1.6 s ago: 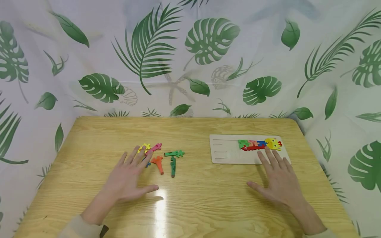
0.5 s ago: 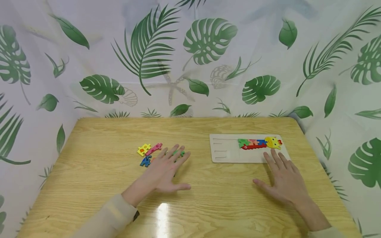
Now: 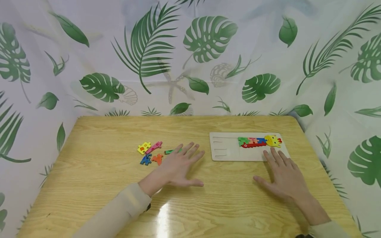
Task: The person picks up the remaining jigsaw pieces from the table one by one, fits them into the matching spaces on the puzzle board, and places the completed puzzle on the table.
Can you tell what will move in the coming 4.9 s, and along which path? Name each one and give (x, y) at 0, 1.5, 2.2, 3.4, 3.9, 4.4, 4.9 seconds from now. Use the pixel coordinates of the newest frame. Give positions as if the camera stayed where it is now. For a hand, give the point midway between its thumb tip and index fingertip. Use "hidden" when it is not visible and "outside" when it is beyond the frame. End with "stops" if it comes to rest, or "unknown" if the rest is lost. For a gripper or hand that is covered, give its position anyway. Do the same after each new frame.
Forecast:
wooden giraffe puzzle board: (248, 147) (249, 147) (247, 147) (245, 148) (244, 148) (241, 149) (240, 149)
left hand: (209, 162) (220, 161) (220, 164) (221, 172) unknown
right hand: (260, 160) (260, 162) (259, 161) (258, 155) (256, 154) (254, 152) unknown

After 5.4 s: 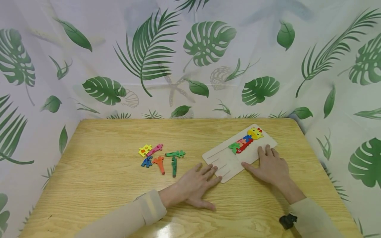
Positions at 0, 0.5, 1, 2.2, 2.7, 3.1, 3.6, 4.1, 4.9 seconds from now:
wooden giraffe puzzle board: (239, 151) (237, 152) (234, 155) (227, 161) (225, 161) (224, 161) (223, 160) (220, 160) (216, 158)
left hand: (223, 186) (221, 180) (218, 173) (216, 164) unknown
right hand: (252, 152) (250, 153) (248, 153) (241, 155) (239, 155) (239, 154) (237, 153) (235, 152) (230, 148)

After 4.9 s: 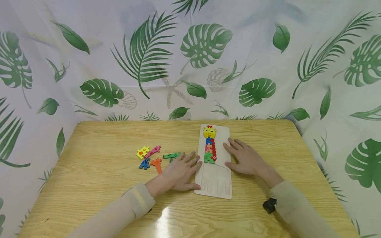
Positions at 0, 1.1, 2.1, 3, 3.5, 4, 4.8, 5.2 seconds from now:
wooden giraffe puzzle board: (214, 159) (206, 154) stops
right hand: (227, 150) (219, 145) (218, 153) (221, 164) (222, 167) unknown

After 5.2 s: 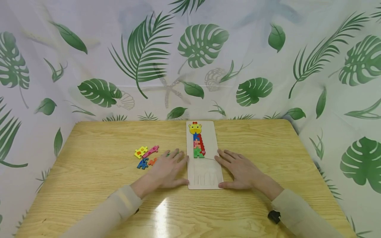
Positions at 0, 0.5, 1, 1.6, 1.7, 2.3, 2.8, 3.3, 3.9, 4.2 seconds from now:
left hand: (195, 165) (188, 163) (178, 158) (166, 154) (164, 153) (157, 149) (152, 149) stops

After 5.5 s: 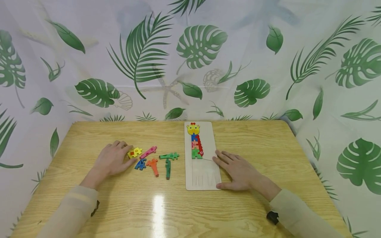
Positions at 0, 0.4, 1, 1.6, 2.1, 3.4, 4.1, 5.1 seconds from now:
yellow jigsaw piece with orange spot: (135, 153) (135, 152) (134, 152) (134, 152) (137, 151) (152, 152) (163, 153) (178, 156)
left hand: (145, 150) (145, 150) (143, 151) (143, 149) (146, 149) (160, 150) (169, 151) (183, 153)

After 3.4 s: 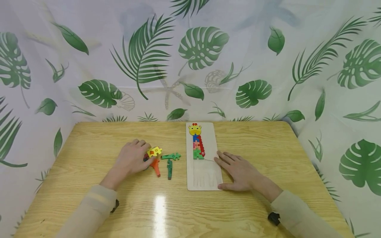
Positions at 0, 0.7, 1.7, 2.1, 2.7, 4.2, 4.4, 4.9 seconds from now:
yellow jigsaw piece with orange spot: (154, 152) (164, 154) (179, 156) (185, 158) (191, 159) (199, 162) stops
left hand: (162, 150) (170, 151) (185, 153) (190, 155) (195, 155) (203, 158) stops

